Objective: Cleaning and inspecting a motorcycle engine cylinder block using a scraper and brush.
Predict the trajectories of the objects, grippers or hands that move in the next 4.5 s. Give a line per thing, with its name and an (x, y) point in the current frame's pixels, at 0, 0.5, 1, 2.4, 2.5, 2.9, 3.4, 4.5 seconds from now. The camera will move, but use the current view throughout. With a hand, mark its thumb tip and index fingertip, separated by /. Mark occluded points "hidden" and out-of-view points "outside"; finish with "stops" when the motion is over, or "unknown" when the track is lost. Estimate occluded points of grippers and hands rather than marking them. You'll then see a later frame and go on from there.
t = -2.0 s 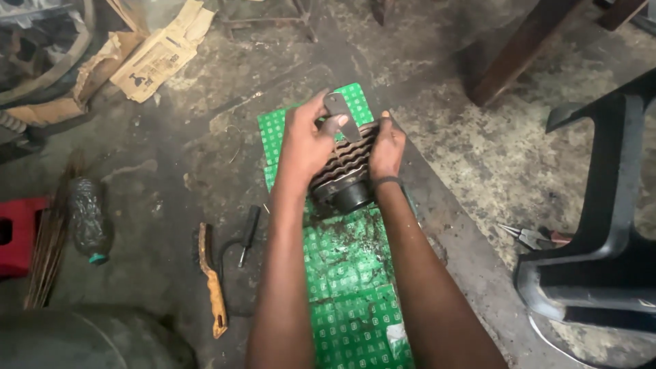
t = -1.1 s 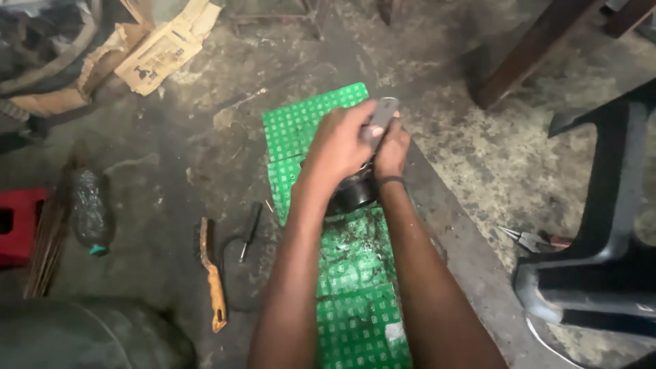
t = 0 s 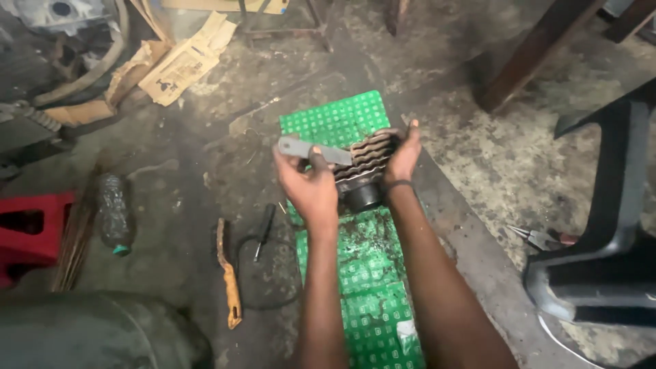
finned engine cylinder block: (361, 170) (337, 173) (351, 176) (338, 177) (338, 179) (337, 179) (348, 172) (351, 167)
flat metal scraper blade: (315, 152) (293, 170) hidden (307, 153) (296, 145) (282, 146) (323, 164) (337, 163)
left hand: (319, 149)/(297, 132) (293, 166)/(288, 153) (328, 176)/(335, 159) (305, 162)/(298, 147) (295, 149)/(292, 138) (283, 144)/(281, 136) (315, 161)/(315, 150) (331, 161)/(328, 144)
right hand: (417, 121)/(382, 134) (370, 122)/(339, 138) (372, 126)/(344, 138) (370, 124)/(343, 139) (372, 125)/(345, 141) (378, 127)/(353, 138) (369, 119)/(344, 136) (369, 121)/(343, 137)

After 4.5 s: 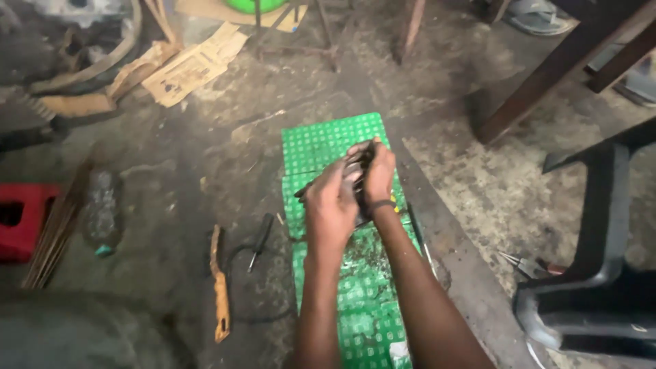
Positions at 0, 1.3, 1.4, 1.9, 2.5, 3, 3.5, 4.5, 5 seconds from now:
finned engine cylinder block: (359, 182) (355, 192) (354, 191) (356, 192) (348, 196) (365, 191) (381, 191) (364, 193) (356, 187)
flat metal scraper blade: (351, 176) (336, 179) (338, 165) (341, 171) (318, 159) (337, 161) (378, 176) (291, 184) (287, 193)
left hand: (345, 174)/(343, 157) (343, 178)/(335, 173) (342, 172)/(338, 159) (338, 170)/(339, 160) (324, 166)/(327, 157) (341, 173)/(345, 159) (375, 182)/(380, 174) (283, 195)/(271, 185) (301, 211)/(277, 197)
right hand: (380, 139)/(353, 152) (384, 139)/(359, 155) (383, 141)/(357, 157) (385, 141)/(359, 156) (390, 144)/(374, 157) (405, 145)/(383, 159) (418, 151)/(396, 159) (419, 146)/(398, 157) (389, 150)/(382, 157)

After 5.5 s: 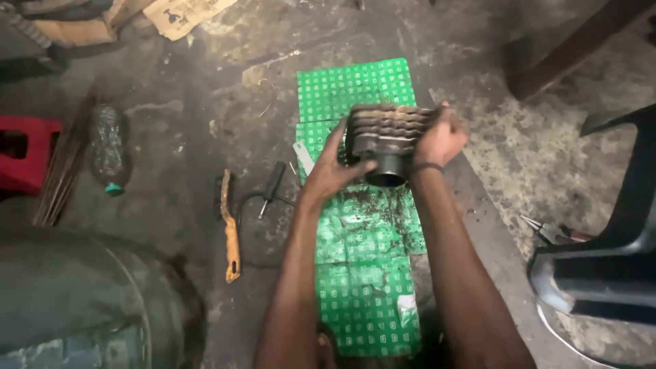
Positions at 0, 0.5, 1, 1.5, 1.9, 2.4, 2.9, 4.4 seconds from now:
finned engine cylinder block: (390, 140) (368, 133) (392, 128) (376, 128) (395, 138) (397, 161) (397, 155) (390, 192)
left hand: (375, 170)/(347, 115) (376, 130)/(334, 74) (415, 150)/(402, 54) (407, 135)/(370, 51) (379, 158)/(397, 84) (413, 176)/(398, 86) (394, 188)/(361, 107) (319, 163)/(318, 166)
right hand: (449, 104)/(436, 111) (422, 150)/(390, 118) (416, 132)/(388, 118) (437, 134)/(382, 129) (471, 142)/(418, 131) (430, 147)/(407, 129) (448, 145)/(426, 130) (445, 132)/(430, 145)

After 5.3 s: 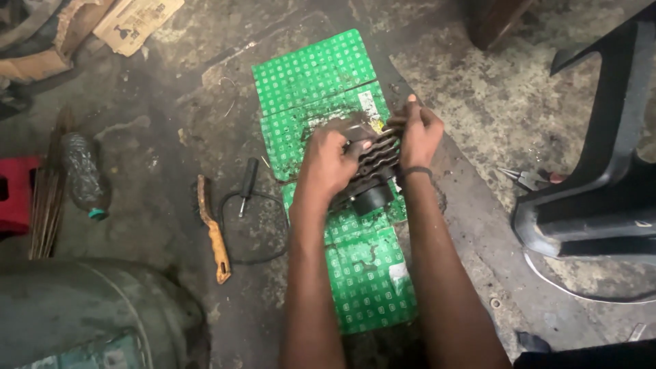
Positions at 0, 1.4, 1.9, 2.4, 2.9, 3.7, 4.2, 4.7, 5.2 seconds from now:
finned engine cylinder block: (371, 166) (348, 174) (347, 166) (346, 167) (340, 172) (344, 164) (345, 167) (347, 163) (351, 172)
flat metal scraper blade: (354, 133) (275, 158) (276, 150) (296, 147) (263, 188) (263, 184) (274, 197) (293, 185) (275, 185)
left hand: (361, 144)/(369, 133) (283, 168)/(279, 157) (289, 154)/(289, 140) (291, 141)/(288, 131) (267, 197)/(259, 183) (247, 200)/(243, 174) (259, 205)/(264, 187) (292, 209)/(288, 198) (290, 198)/(291, 194)
right hand: (414, 97)/(401, 111) (378, 99)/(375, 118) (367, 94)/(374, 102) (364, 99)/(376, 100) (354, 96)/(367, 98) (363, 92)/(364, 94) (355, 88)/(361, 100) (363, 87)/(368, 92) (370, 93)/(378, 109)

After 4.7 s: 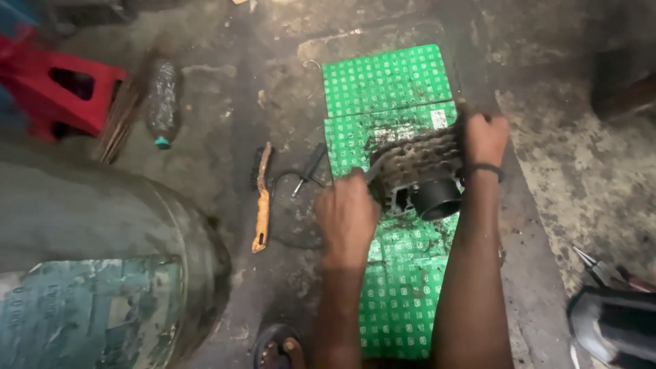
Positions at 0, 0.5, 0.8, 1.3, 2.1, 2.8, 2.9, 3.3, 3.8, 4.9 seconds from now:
finned engine cylinder block: (420, 173) (423, 183) (422, 181) (424, 176) (425, 176) (419, 169) (417, 169) (417, 169) (413, 166) (404, 172)
flat metal scraper blade: (370, 174) (354, 167) (344, 163) (370, 152) (409, 136) (396, 123) hidden hidden hidden hidden
left hand: (361, 196)/(361, 184) (364, 185)/(366, 182) (344, 172)/(340, 174) (397, 135)/(412, 128) (384, 148)/(397, 134) (376, 149)/(383, 126) (369, 159)/(383, 129) (353, 168)/(373, 137) (354, 165)/(365, 143) (349, 165)/(357, 143)
right hand: (468, 104)/(470, 111) (475, 112)/(476, 130) (474, 114)/(474, 136) (479, 103)/(482, 117) (470, 107)/(469, 128) (461, 98)/(469, 107) (463, 97)/(470, 112) (453, 102)/(459, 102) (451, 99)/(454, 106) (411, 119)/(426, 120)

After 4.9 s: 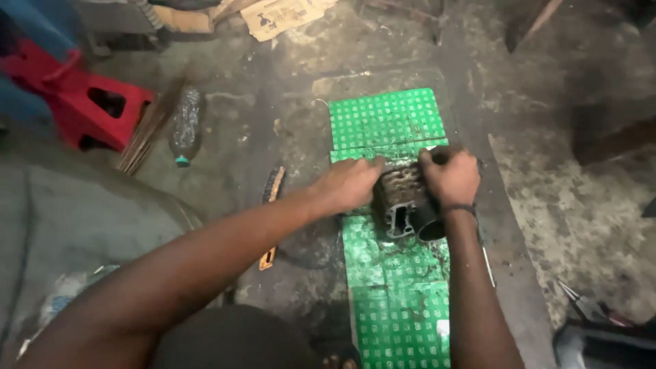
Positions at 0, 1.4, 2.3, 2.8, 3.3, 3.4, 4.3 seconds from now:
left hand: (362, 190)/(371, 170) (357, 202)/(367, 173) (349, 188)/(357, 165) (358, 200)/(370, 169) (360, 195)/(370, 169) (362, 201)/(371, 171) (361, 205)/(371, 187)

